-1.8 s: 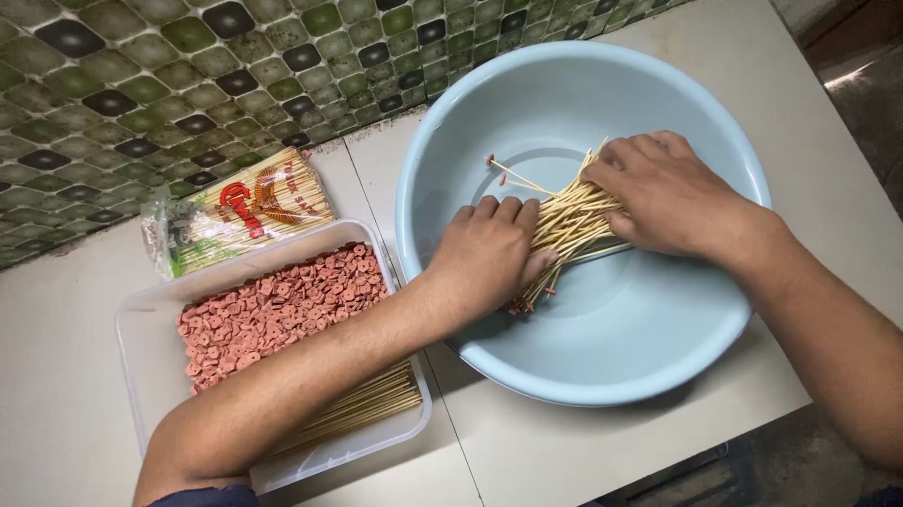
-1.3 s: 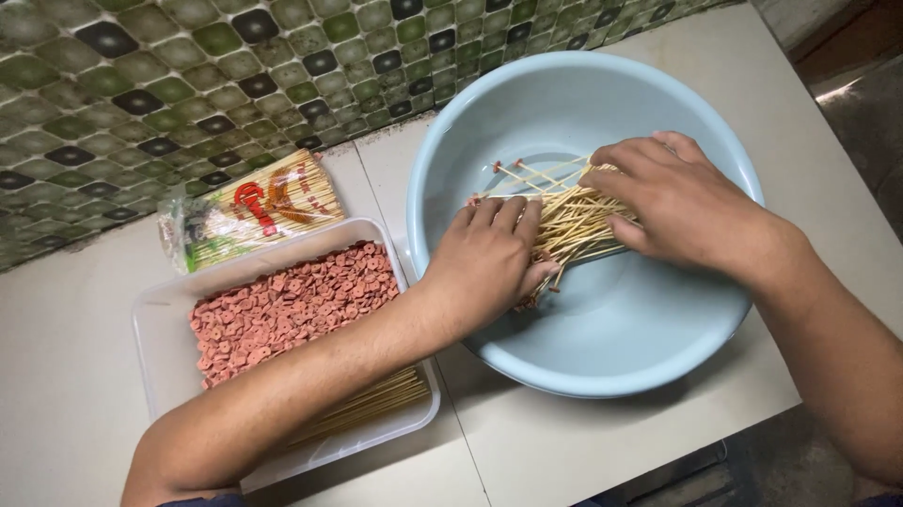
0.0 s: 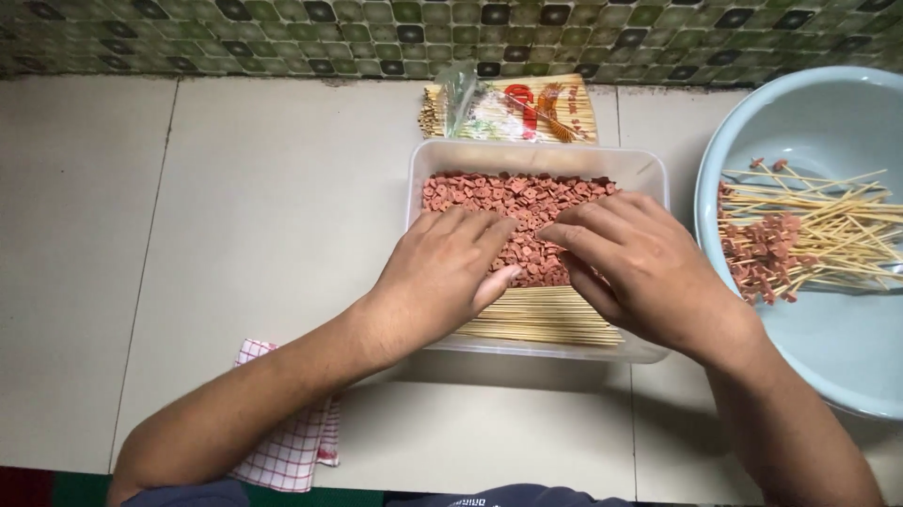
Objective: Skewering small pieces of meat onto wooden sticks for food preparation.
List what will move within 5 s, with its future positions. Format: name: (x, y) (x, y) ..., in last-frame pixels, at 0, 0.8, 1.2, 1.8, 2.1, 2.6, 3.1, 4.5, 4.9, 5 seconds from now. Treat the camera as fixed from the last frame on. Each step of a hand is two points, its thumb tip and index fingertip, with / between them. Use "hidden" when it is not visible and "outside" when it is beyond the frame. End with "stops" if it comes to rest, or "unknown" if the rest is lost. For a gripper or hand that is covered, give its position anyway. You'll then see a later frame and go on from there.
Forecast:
wooden skewer: hidden hidden hidden hidden hidden (562, 234) (582, 231) stops
left hand: (510, 270)/(504, 217) (469, 309)/(463, 287) (470, 310)/(467, 285) (461, 303)/(459, 283) (479, 271)/(470, 257) (476, 234)/(473, 227) (445, 248)/(458, 236) (462, 229)/(459, 216) (457, 217)/(470, 198) (458, 216)/(471, 196)
right hand: (569, 260)/(546, 228) (526, 292)/(526, 285) (535, 293)/(531, 283) (535, 290)/(528, 280) (528, 278)/(522, 264) (525, 240)/(514, 227) (538, 234)/(531, 222) (533, 225)/(529, 216) stops

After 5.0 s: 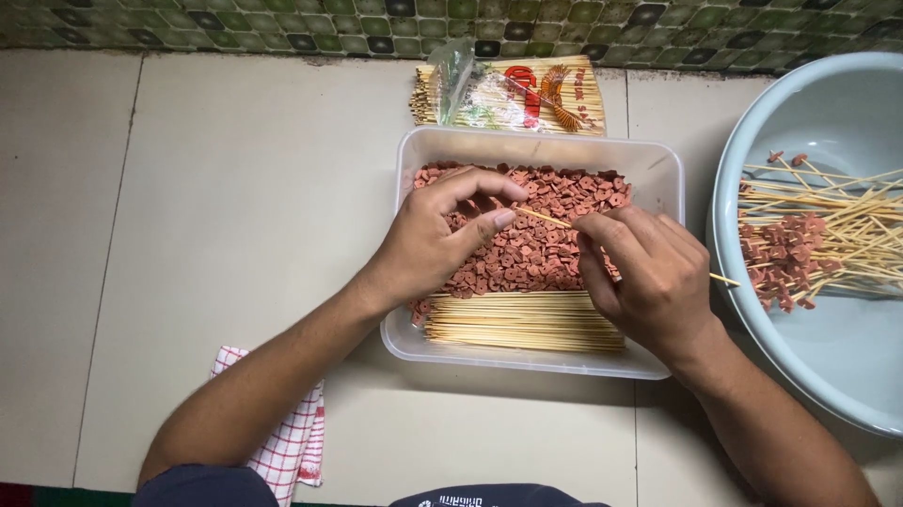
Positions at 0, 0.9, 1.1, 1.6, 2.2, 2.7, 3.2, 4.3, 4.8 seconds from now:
wooden skewer: (625, 245) (616, 242) (586, 217) (542, 190) (542, 188) (545, 196) stops
left hand: (510, 213)/(525, 193) (513, 226)/(523, 203) (486, 198)/(488, 179) (453, 190)/(453, 174) (444, 198)/(450, 175) (496, 258)/(494, 226) (502, 310)/(505, 284) (493, 305)/(494, 278) (490, 298)/(491, 273)
right hand: (579, 230)/(578, 220) (582, 232)/(573, 224) (608, 225)/(593, 214) (586, 229)/(572, 200) (582, 238)/(566, 198) (574, 244)/(568, 209) (556, 289)/(557, 283) (560, 301)/(557, 289) (561, 297)/(557, 285)

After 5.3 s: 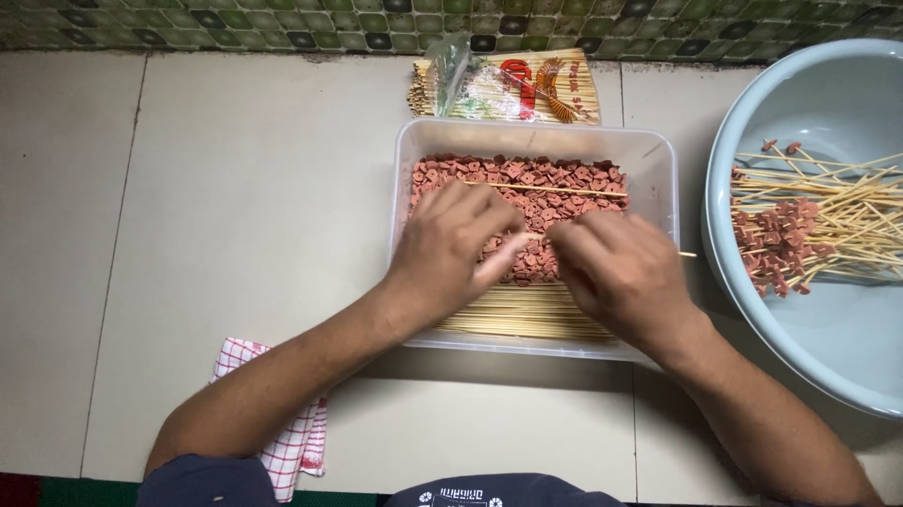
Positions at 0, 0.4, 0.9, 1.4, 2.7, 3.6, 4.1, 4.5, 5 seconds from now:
wooden skewer: (586, 241) (600, 244) (611, 248) (630, 248) (624, 239) (624, 242) (612, 235) (546, 174) (538, 179)
left hand: (513, 239)/(512, 225) (505, 223)/(508, 213) (486, 225)/(495, 204) (477, 264)/(488, 252) (508, 221)/(520, 198) (507, 216)/(520, 196) (494, 205)/(500, 197) (439, 168)/(445, 161) (424, 192)/(437, 193)
right hand: (565, 249)/(557, 236) (567, 236)/(556, 220) (577, 237)/(560, 224) (587, 237)/(576, 227) (589, 232)/(573, 213) (583, 234)/(569, 220) (585, 226)/(568, 215) (604, 199)/(582, 188) (591, 223)/(567, 201)

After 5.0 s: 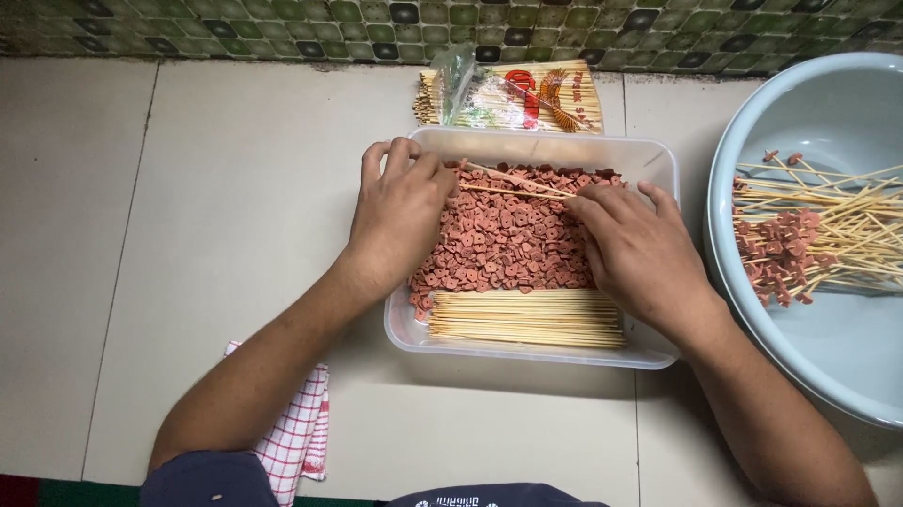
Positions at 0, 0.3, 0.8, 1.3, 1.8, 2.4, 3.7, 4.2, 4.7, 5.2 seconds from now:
wooden skewer: hidden hidden hidden hidden hidden hidden hidden hidden (596, 251) (622, 257)
left hand: (431, 198)/(444, 199) (425, 190)/(451, 174) (435, 194)/(453, 181) (443, 196)/(451, 187) (443, 200)/(446, 200) (490, 224)/(487, 215) (488, 308)/(488, 285) (499, 290)/(498, 270) (513, 239)/(508, 231) (511, 237)/(520, 218)
right hand: (595, 230)/(572, 209) (596, 234)/(571, 206) (594, 228)/(569, 213) (593, 232)/(576, 218) (592, 232)/(573, 211) (582, 244)/(567, 225) (557, 306)/(553, 296) (553, 299)/(545, 288) (579, 251)/(565, 241) (580, 245)/(564, 239)

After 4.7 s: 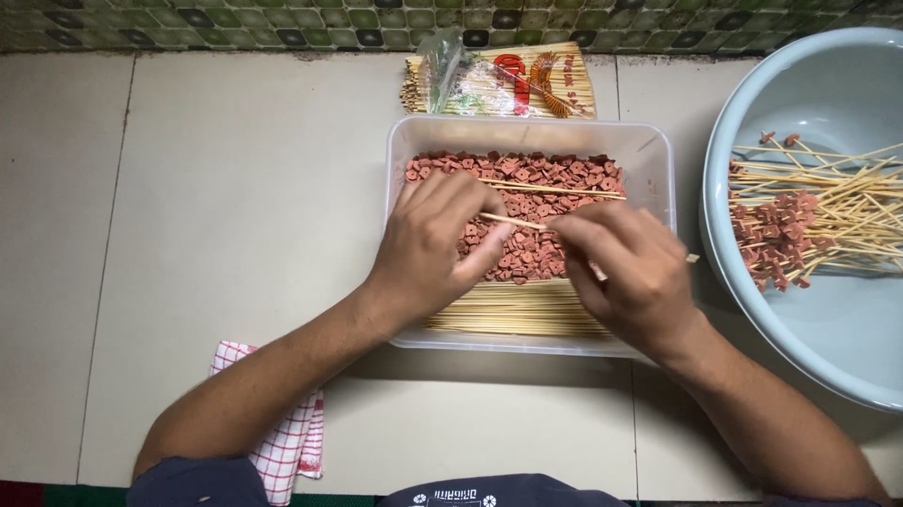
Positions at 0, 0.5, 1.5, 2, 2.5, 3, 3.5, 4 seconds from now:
wooden skewer: (588, 237) (616, 241) (627, 237) (626, 237) (628, 239) (626, 240) (619, 243) (619, 244)
left hand: (502, 227)/(497, 219) (501, 225)/(509, 204) (469, 252)/(489, 224) (469, 249)/(484, 236) (470, 242)/(478, 233) (498, 227)/(502, 200) (508, 241)/(510, 211) (521, 251)/(517, 216)

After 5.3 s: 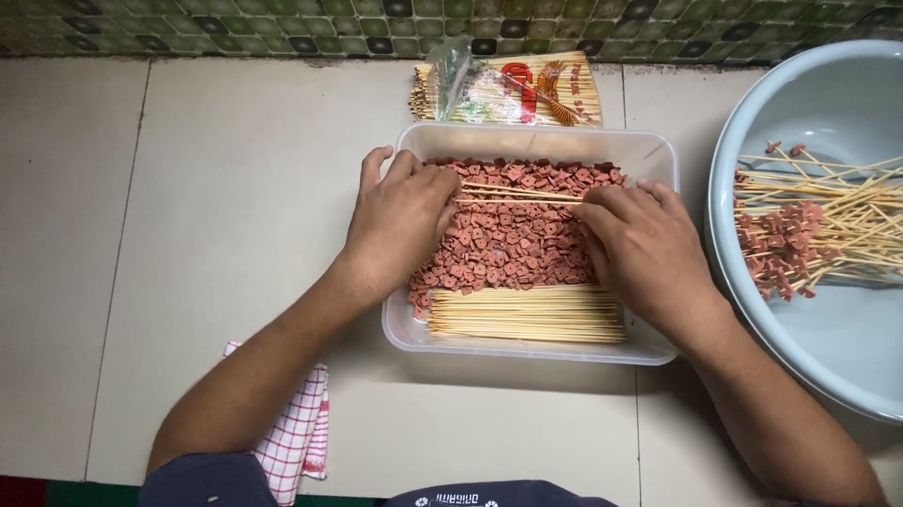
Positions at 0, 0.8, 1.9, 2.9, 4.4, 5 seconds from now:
wooden skewer: hidden hidden hidden hidden (582, 258) (624, 262)
left hand: (446, 208)/(450, 194) (444, 202)/(446, 189) (506, 299)/(505, 281) (484, 306)/(483, 290) (488, 266)/(486, 237) (506, 255)/(499, 241)
right hand: (587, 228)/(578, 215) (578, 235)/(570, 208) (560, 292)/(545, 292) (557, 300)/(549, 293) (559, 261)/(549, 254) (559, 258)/(550, 247)

